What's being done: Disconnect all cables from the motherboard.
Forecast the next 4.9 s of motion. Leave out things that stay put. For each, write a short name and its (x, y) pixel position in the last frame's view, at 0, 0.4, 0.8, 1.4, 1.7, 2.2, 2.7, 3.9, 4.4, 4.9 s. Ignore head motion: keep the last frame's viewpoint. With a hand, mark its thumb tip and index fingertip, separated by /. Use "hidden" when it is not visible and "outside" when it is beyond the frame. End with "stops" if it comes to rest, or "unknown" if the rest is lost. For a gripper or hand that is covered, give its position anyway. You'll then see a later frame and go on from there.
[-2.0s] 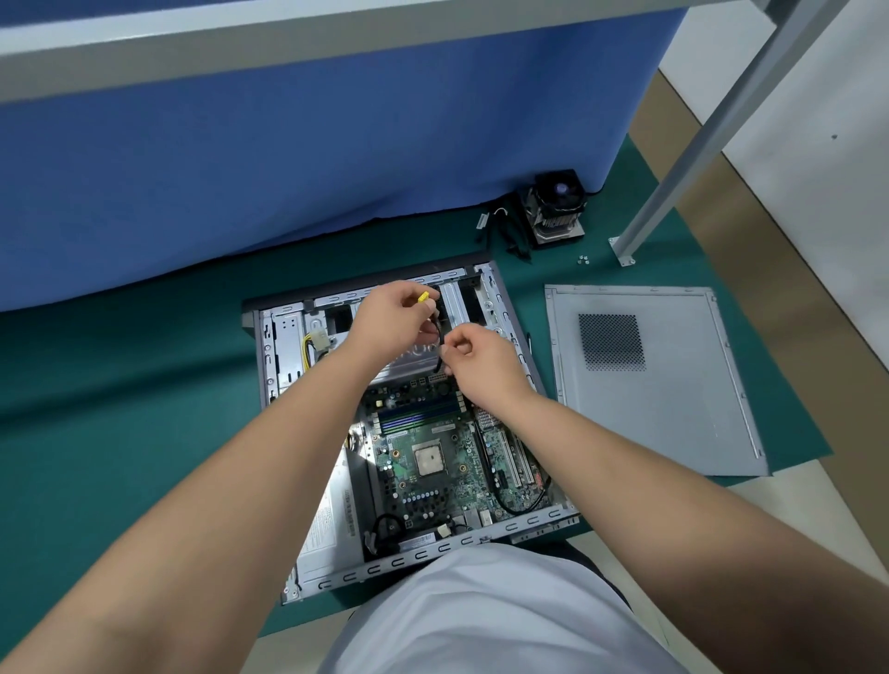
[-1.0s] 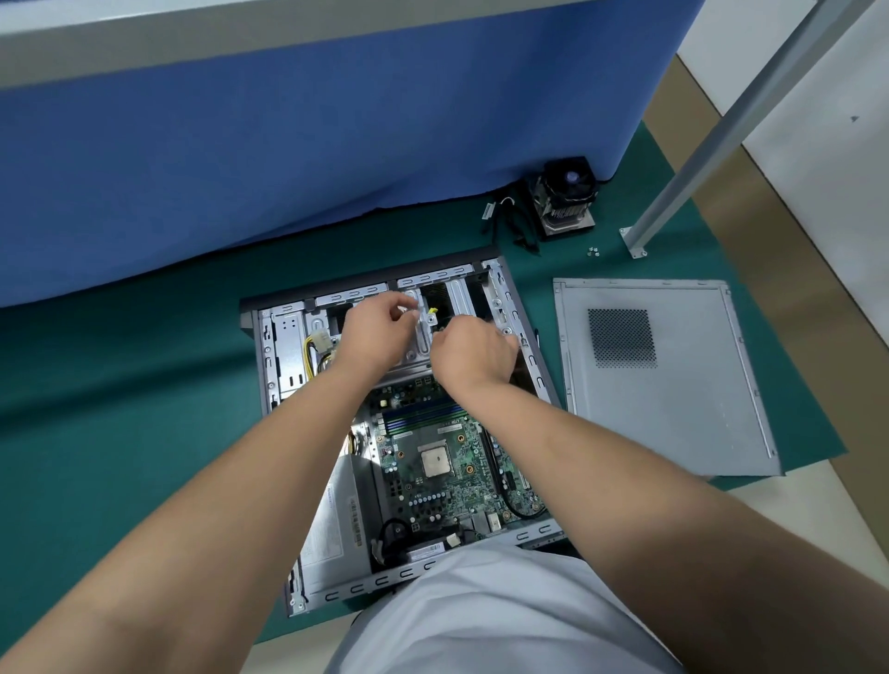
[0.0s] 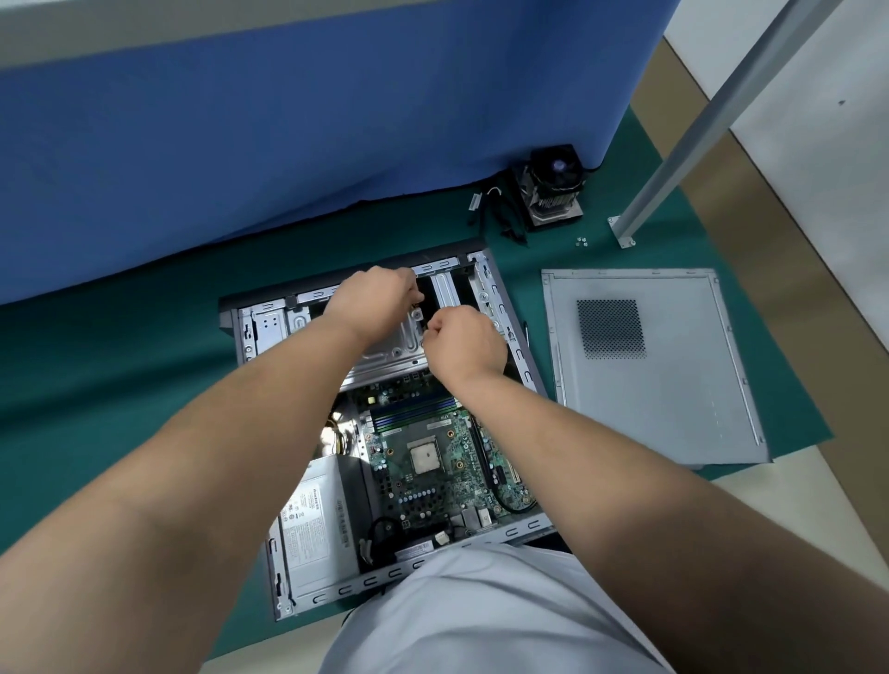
black cable with yellow connector: (421, 314) (419, 320) (423, 338) stops
black cable with orange connector: (485, 466) (485, 466) (485, 466) (485, 466) (485, 466) (475, 435) (473, 433) (473, 420) (454, 403) (457, 391)
left hand: (414, 289)/(401, 295) (413, 300)/(400, 303) (399, 327)/(402, 321) (382, 344)/(413, 299) (391, 345)/(413, 300) (395, 394)/(401, 382) (435, 460)/(453, 435) (436, 471)/(455, 442) (436, 424)/(454, 401) (436, 408)/(446, 392)
right hand: (438, 333)/(431, 345) (427, 343)/(421, 348) (448, 342)/(439, 331) (495, 388)/(482, 369) (525, 452)/(511, 457) (507, 490)/(500, 480) (497, 487)/(496, 484) (486, 434)/(468, 429) (458, 415)/(449, 429) (487, 397)/(479, 391)

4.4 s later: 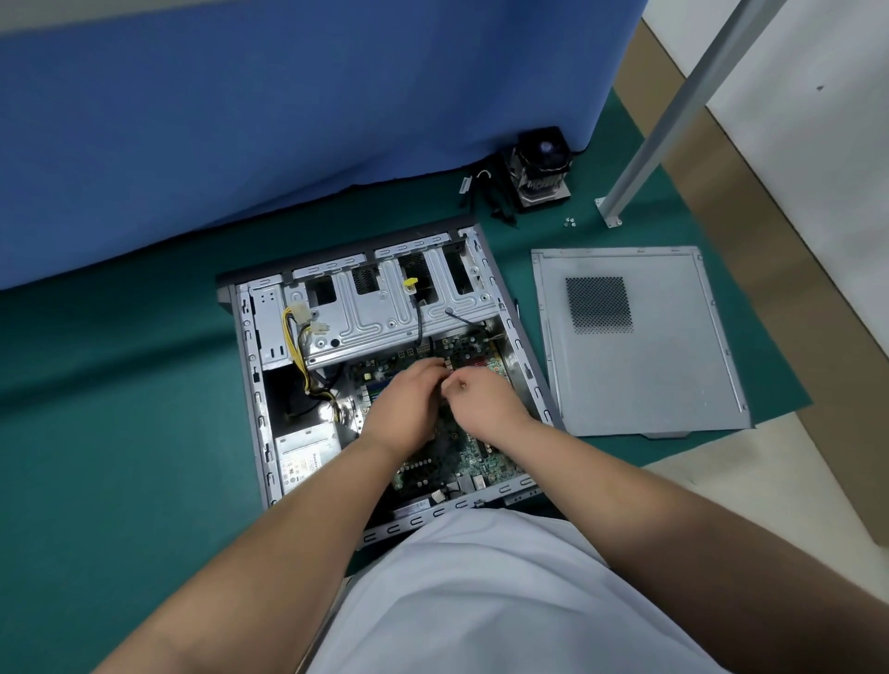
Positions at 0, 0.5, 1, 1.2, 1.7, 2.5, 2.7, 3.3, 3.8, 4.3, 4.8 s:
black cable with orange connector: (447, 372) (450, 357) (476, 293) (488, 290) (483, 303) (472, 301) (472, 301) (474, 303) (472, 280) stops
left hand: (431, 393)/(447, 372) (430, 376)/(439, 362) (450, 366)/(455, 354) (462, 353)/(463, 348) (471, 338)/(469, 346) (468, 327)/(463, 337) (468, 326)/(464, 333) (469, 324)/(464, 332) (476, 317)/(469, 324) (473, 328)/(463, 320) (477, 315)/(466, 319)
right hand: (452, 382)/(443, 397) (478, 356)/(470, 353) (476, 327)/(463, 314) (491, 299)/(485, 266) (489, 276)/(479, 250) (471, 258)/(456, 241) (473, 259)/(454, 243) (475, 267)/(468, 269) (479, 290)/(481, 293) (482, 291)/(490, 288) (490, 276)/(496, 274)

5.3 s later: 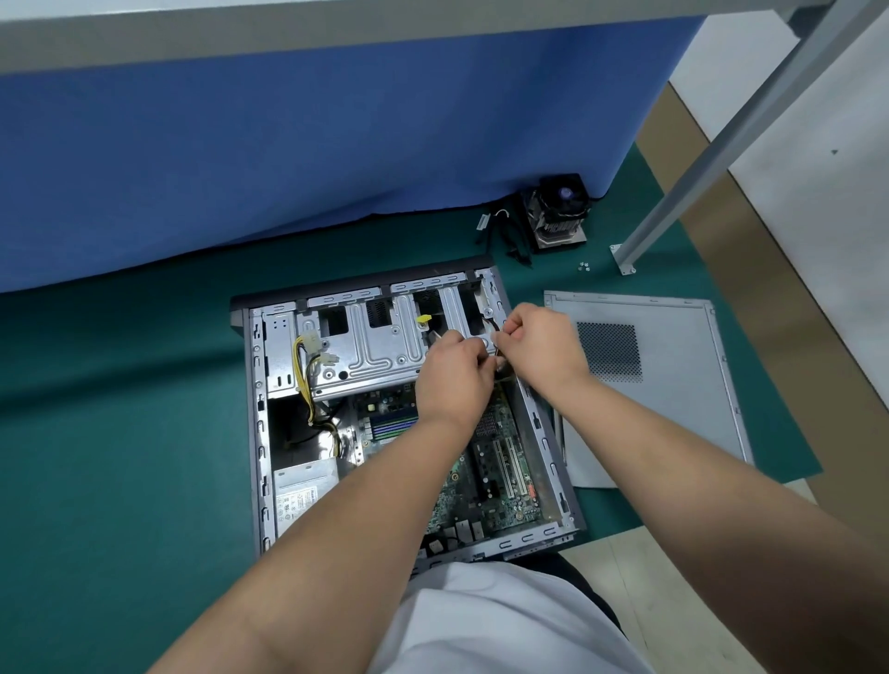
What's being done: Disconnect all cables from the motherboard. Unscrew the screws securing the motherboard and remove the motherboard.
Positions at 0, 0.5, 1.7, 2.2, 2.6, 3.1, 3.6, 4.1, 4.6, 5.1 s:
black cable with orange connector: (495, 329) (493, 327) (502, 352) stops
green and yellow screwdriver: hidden hidden hidden hidden hidden (532, 365) (535, 397) (556, 344) (443, 399) (417, 411)
left hand: (492, 355)/(480, 364) (487, 363)/(473, 361) (380, 528)/(363, 525) (362, 531)/(341, 543) (388, 565)/(348, 550) (412, 378)/(424, 365) (411, 360)/(412, 326) (432, 371)/(446, 324) (376, 444)/(389, 436) (319, 434)/(321, 395)
right hand: (502, 335)/(507, 335) (505, 336)/(517, 328) (482, 448)/(479, 407) (456, 520)/(456, 531) (513, 419)/(509, 413) (552, 373)/(543, 374) (546, 399)/(538, 395) (548, 363)/(553, 356) (460, 376)/(467, 365) (417, 407)/(419, 387)

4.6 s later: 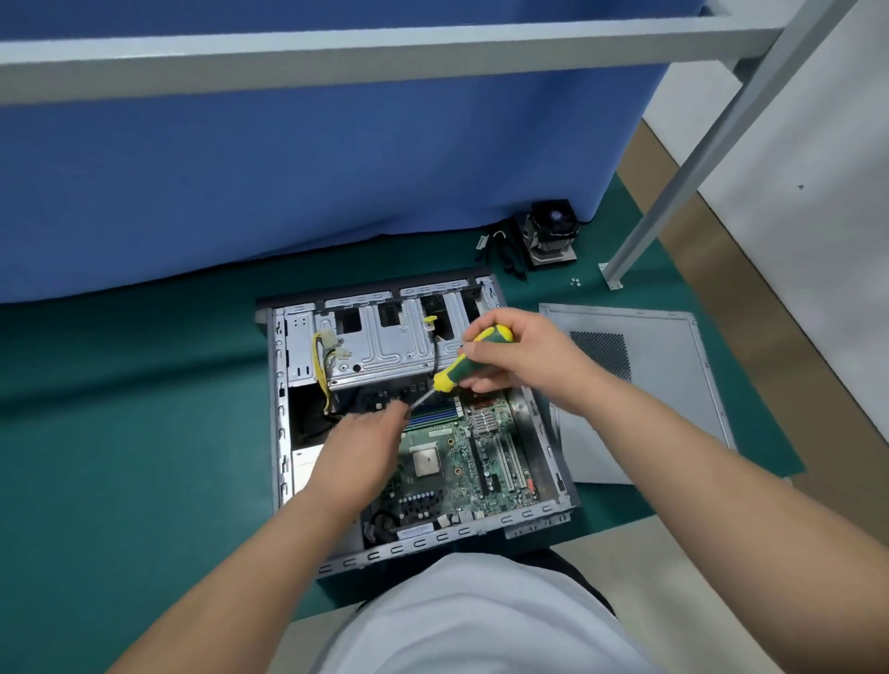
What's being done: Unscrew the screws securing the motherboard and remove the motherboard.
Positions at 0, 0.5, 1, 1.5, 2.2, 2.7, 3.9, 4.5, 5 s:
green and yellow screwdriver: (449, 378) (424, 393) (371, 412) (364, 411) (365, 412) (358, 413) (360, 406) (360, 406) (362, 413)
left hand: (385, 430)/(397, 422) (334, 418)/(335, 384) (322, 428)/(326, 379) (320, 429)/(323, 378) (320, 427)/(322, 376) (321, 429)/(323, 378) (338, 478)/(335, 442) stops
right hand: (464, 356)/(470, 348) (425, 390)/(426, 369) (374, 415)/(365, 398) (371, 415)/(359, 397) (370, 416)/(355, 401) (341, 400)/(366, 376) (351, 408)/(370, 391) (356, 413)/(359, 387) (365, 417)/(355, 394)

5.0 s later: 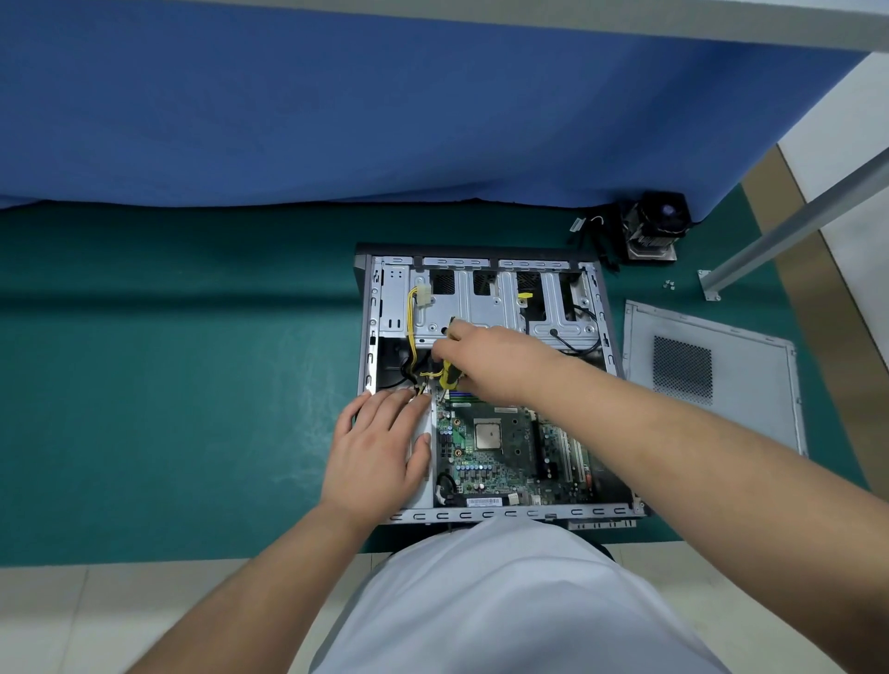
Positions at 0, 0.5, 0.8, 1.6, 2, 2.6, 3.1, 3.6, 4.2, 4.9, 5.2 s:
green and yellow screwdriver: (450, 375) (451, 376) (439, 374) (451, 374) (444, 382) (445, 380) (451, 370) (452, 377) (453, 379) (457, 378) (483, 352)
left hand: (420, 433)/(421, 399) (419, 432)/(420, 399) (420, 432)/(421, 397) (420, 432)/(421, 399) (420, 431)/(421, 398) (420, 432)/(421, 398) (420, 431)/(421, 398) (419, 431)/(420, 398) (420, 432)/(421, 398) (421, 433)/(422, 399) (434, 394)/(431, 363)
right hand: (455, 380)/(447, 355) (465, 368)/(454, 353) (428, 373)/(450, 361) (449, 377)/(440, 359) (447, 388)/(431, 370) (447, 379)/(437, 365) (443, 366)/(447, 354) (451, 375)/(439, 354) (464, 377)/(448, 366) (466, 372)/(455, 358) (498, 320)/(498, 307)

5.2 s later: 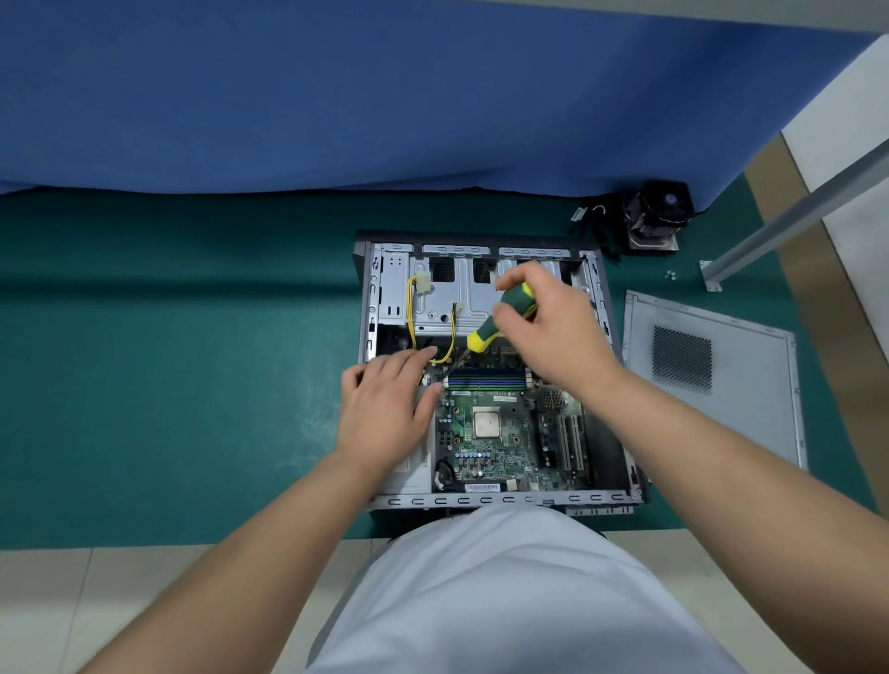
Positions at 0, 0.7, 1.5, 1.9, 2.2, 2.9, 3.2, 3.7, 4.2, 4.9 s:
green and yellow screwdriver: (482, 338) (460, 315) stops
left hand: (433, 381)/(430, 350) (415, 342)/(417, 323) stops
right hand: (498, 305)/(498, 292) (455, 393)/(456, 385) (453, 393)/(454, 389) (449, 391)/(454, 388) (459, 390)/(452, 386) stops

